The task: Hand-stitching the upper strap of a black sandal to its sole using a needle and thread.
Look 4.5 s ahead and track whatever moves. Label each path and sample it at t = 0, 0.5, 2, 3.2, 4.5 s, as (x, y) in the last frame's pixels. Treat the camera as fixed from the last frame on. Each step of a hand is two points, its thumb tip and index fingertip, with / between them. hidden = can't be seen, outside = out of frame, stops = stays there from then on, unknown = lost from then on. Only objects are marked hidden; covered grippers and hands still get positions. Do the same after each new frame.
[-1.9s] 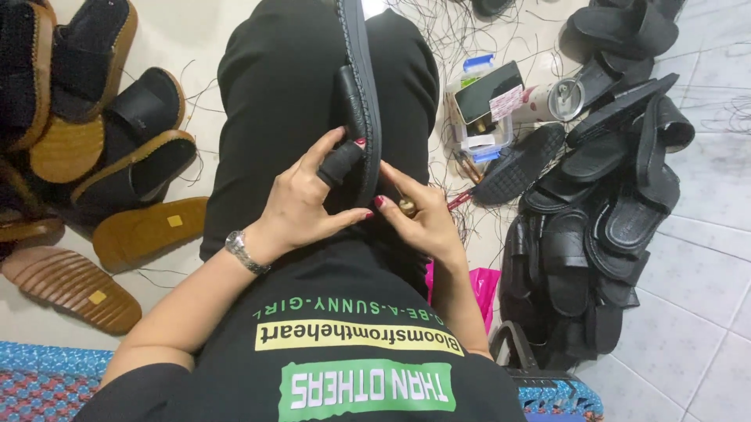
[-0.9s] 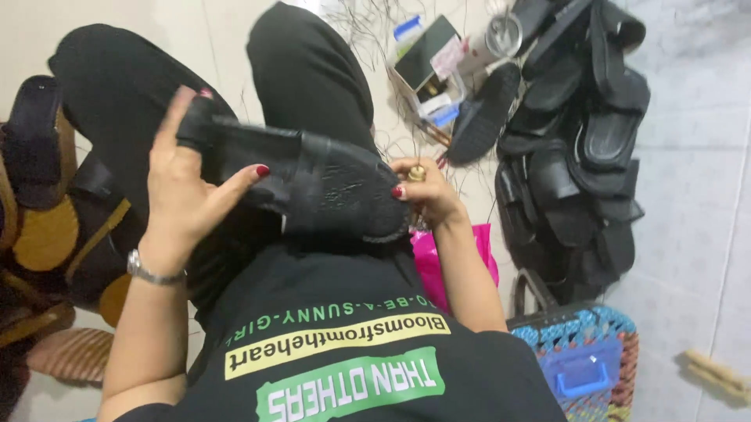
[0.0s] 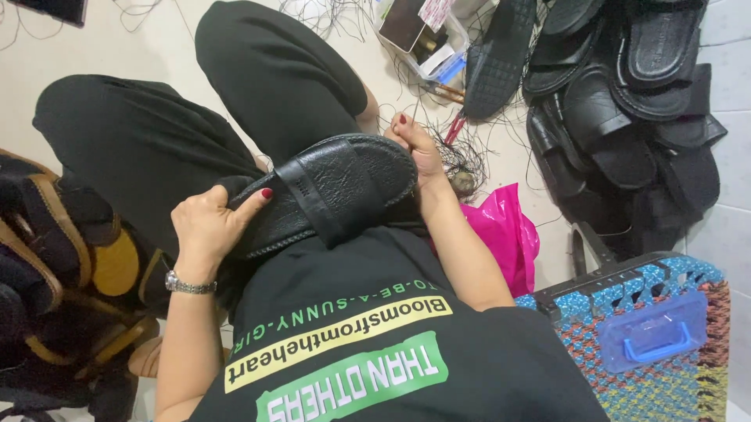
black slide sandal with stitched edge: (319, 193) (303, 201) (224, 207) (198, 154) (183, 173)
wooden-handled stitching awl: (411, 170) (402, 165) (364, 167) hidden hidden
left hand: (263, 194)/(231, 209) (248, 209)/(210, 233) (126, 244)/(94, 212) (150, 154)/(56, 111) (83, 203)/(72, 176)
right hand: (400, 118)/(400, 129) (391, 110)/(392, 116) (341, 180)/(329, 159) (453, 188)/(450, 192) (345, 142)/(331, 125)

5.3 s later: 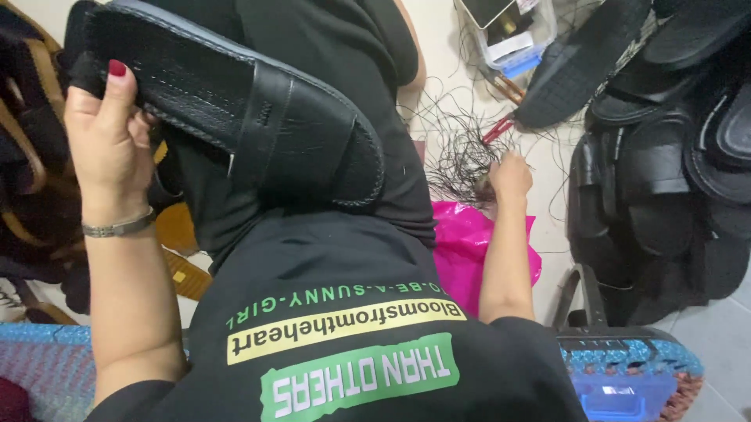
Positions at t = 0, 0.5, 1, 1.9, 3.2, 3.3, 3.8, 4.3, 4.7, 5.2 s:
black slide sandal with stitched edge: (241, 108) (247, 109) (259, 114) (344, 153) (261, 188) (261, 188) (267, 188) (201, 222) (168, 234) (150, 244)
red thread snips: (498, 130) (476, 123) (465, 131) (545, 134) (413, 181) (411, 180) (452, 160) (332, 179) (245, 217) (184, 228)
left hand: (117, 70)/(125, 72) (123, 79)/(125, 63) (134, 96)/(132, 87) (300, 167)/(281, 116) (388, 134)/(398, 99) (392, 139)/(404, 90) (219, 140)/(231, 77) (203, 235)/(167, 209) (203, 190)/(190, 185) (138, 211)/(115, 187)
right hand: (497, 163)/(506, 163) (475, 141)/(493, 124) (472, 137)/(483, 127) (544, 134)/(555, 118) (402, 185)/(410, 162) (396, 183)/(406, 161) (450, 175)/(452, 147) (340, 196)/(331, 170) (264, 220)/(245, 200) (213, 217)/(194, 209)

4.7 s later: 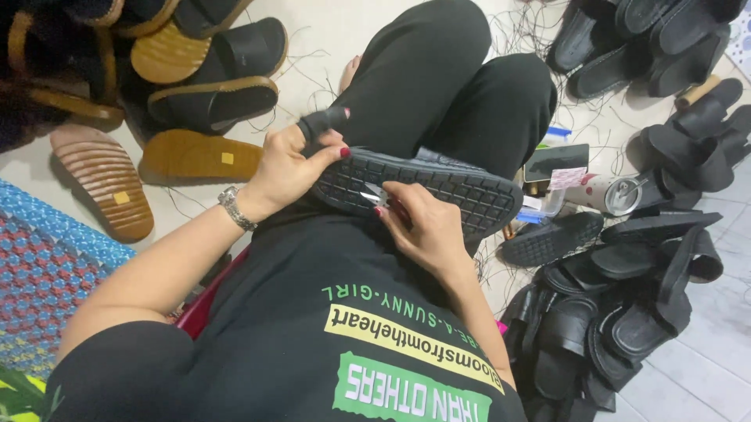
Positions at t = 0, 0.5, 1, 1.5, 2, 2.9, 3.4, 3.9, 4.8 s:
black slide sandal with stitched edge: (417, 190) (415, 191) (419, 189) (410, 204) outside hidden hidden hidden hidden
wooden-handled stitching awl: hidden hidden hidden hidden hidden hidden hidden (478, 302) (536, 334)
red thread snips: (383, 199) (339, 173) (374, 186) (522, 227) (518, 194) (547, 260) (562, 292) stops
left hand: (350, 150)/(347, 139) (322, 133)/(324, 101) (287, 209)/(289, 188) (358, 199)/(357, 179) (14, 110)/outside (382, 173)/(373, 118) (428, 142)/(449, 105) (434, 136)/(456, 100) (428, 131)/(455, 91)
right hand: (382, 210)/(386, 185) (344, 177)/(342, 161) (376, 197)/(378, 176) (508, 217)/(509, 214) (506, 192)/(507, 179) (466, 274)/(472, 267) (509, 304)/(512, 297) (474, 307)/(488, 307) (487, 314)/(493, 303)

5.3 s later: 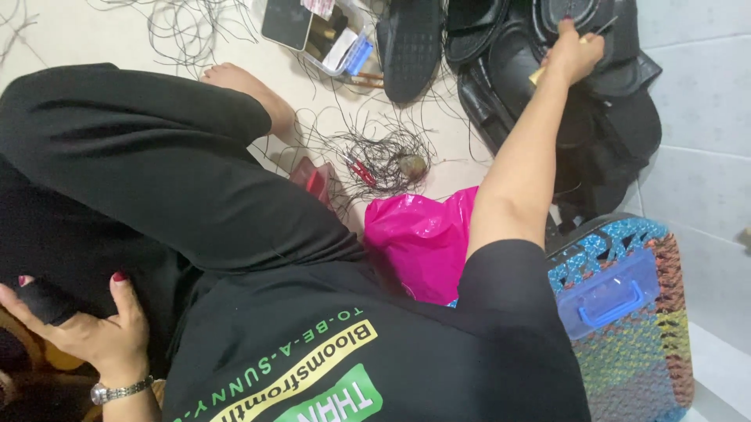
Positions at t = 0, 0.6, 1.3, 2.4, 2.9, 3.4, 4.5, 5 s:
black slide sandal with white-edged strap: (571, 18) (521, 293) outside outside outside outside outside outside
wooden-handled stitching awl: (561, 63) (656, 215) (30, 179) (8, 242) (85, 277) (144, 304) (160, 315) (164, 292)
black stitching thread: hidden hidden hidden outside (131, 293) outside stops
left hand: (112, 275)/(25, 284) (138, 239)/(94, 224) (127, 307)/(71, 276) outside outside/(8, 384) (48, 322)/(12, 286) (114, 283)/(59, 274) (118, 283)/(60, 275)
right hand: (573, 20)/(582, 34) (637, 178)/(665, 165) outside/(7, 166) outside (98, 290)/(25, 263) (178, 307)/(114, 308) (182, 310)/(110, 306) (193, 290)/(132, 299)

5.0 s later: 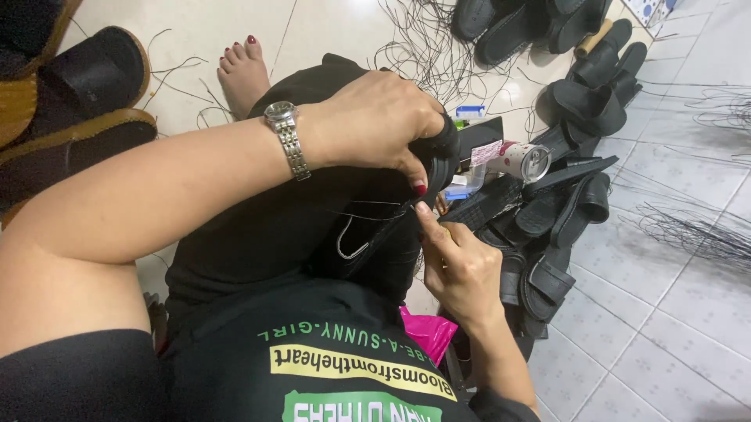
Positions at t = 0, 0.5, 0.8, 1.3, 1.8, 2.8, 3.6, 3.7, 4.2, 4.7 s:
black slide sandal with white-edged strap: (393, 211) (391, 214) (381, 222) (388, 194) (392, 191) (402, 190) (399, 195) (403, 196) (402, 181) (402, 181)
wooden-handled stitching awl: (434, 223) (428, 231) (429, 242) (418, 219) (413, 211) (491, 286) (447, 246) (463, 248) (409, 249) (420, 240)
black stitching thread: (373, 212) (373, 212) (373, 212) (393, 203) (409, 195) (416, 217) (411, 220) (420, 219) (384, 206) (378, 173)
left hand: (416, 187)/(401, 143) (406, 191)/(392, 149) (400, 202)/(383, 156) (385, 203)/(369, 172) (366, 213)/(380, 199) (389, 222)/(390, 171) (380, 204)/(396, 156) (382, 212)/(390, 177) (364, 197)/(343, 200) (285, 121)/(299, 108)
right hand: (432, 235)/(420, 206) (429, 243)/(415, 213) (419, 244)/(406, 220) (414, 227)/(419, 198) (416, 220)/(417, 201) (472, 302)/(448, 245) (414, 246)/(417, 249) (433, 243)/(435, 247) (397, 213)/(402, 195) (568, 246)/(581, 229)

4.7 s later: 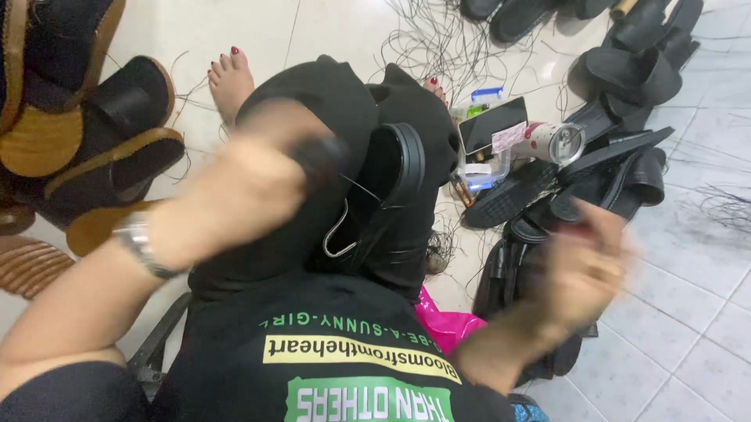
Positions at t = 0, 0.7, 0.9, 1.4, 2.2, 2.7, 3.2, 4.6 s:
wooden-handled stitching awl: (418, 248) (433, 235) (413, 299) (444, 220) (448, 236) (435, 231) (418, 220) (464, 259)
black stitching thread: (364, 190) (388, 204) (385, 233) (342, 188) (367, 208) (367, 208) (367, 208) (407, 230)
left hand: (273, 152)/(283, 138) (377, 155)/(387, 178) (370, 187)/(376, 223) (124, 44)/(98, 31) (412, 180)/(376, 142) (410, 182)/(373, 145) (403, 180)/(390, 139) (373, 218)/(389, 169)
right hand: (584, 239)/(592, 222) (396, 213)/(399, 222) (376, 271)/(375, 267) (438, 231)/(419, 197) (442, 248)/(419, 205) (436, 245)/(418, 211) (423, 238)/(409, 209) (417, 259)/(422, 252)

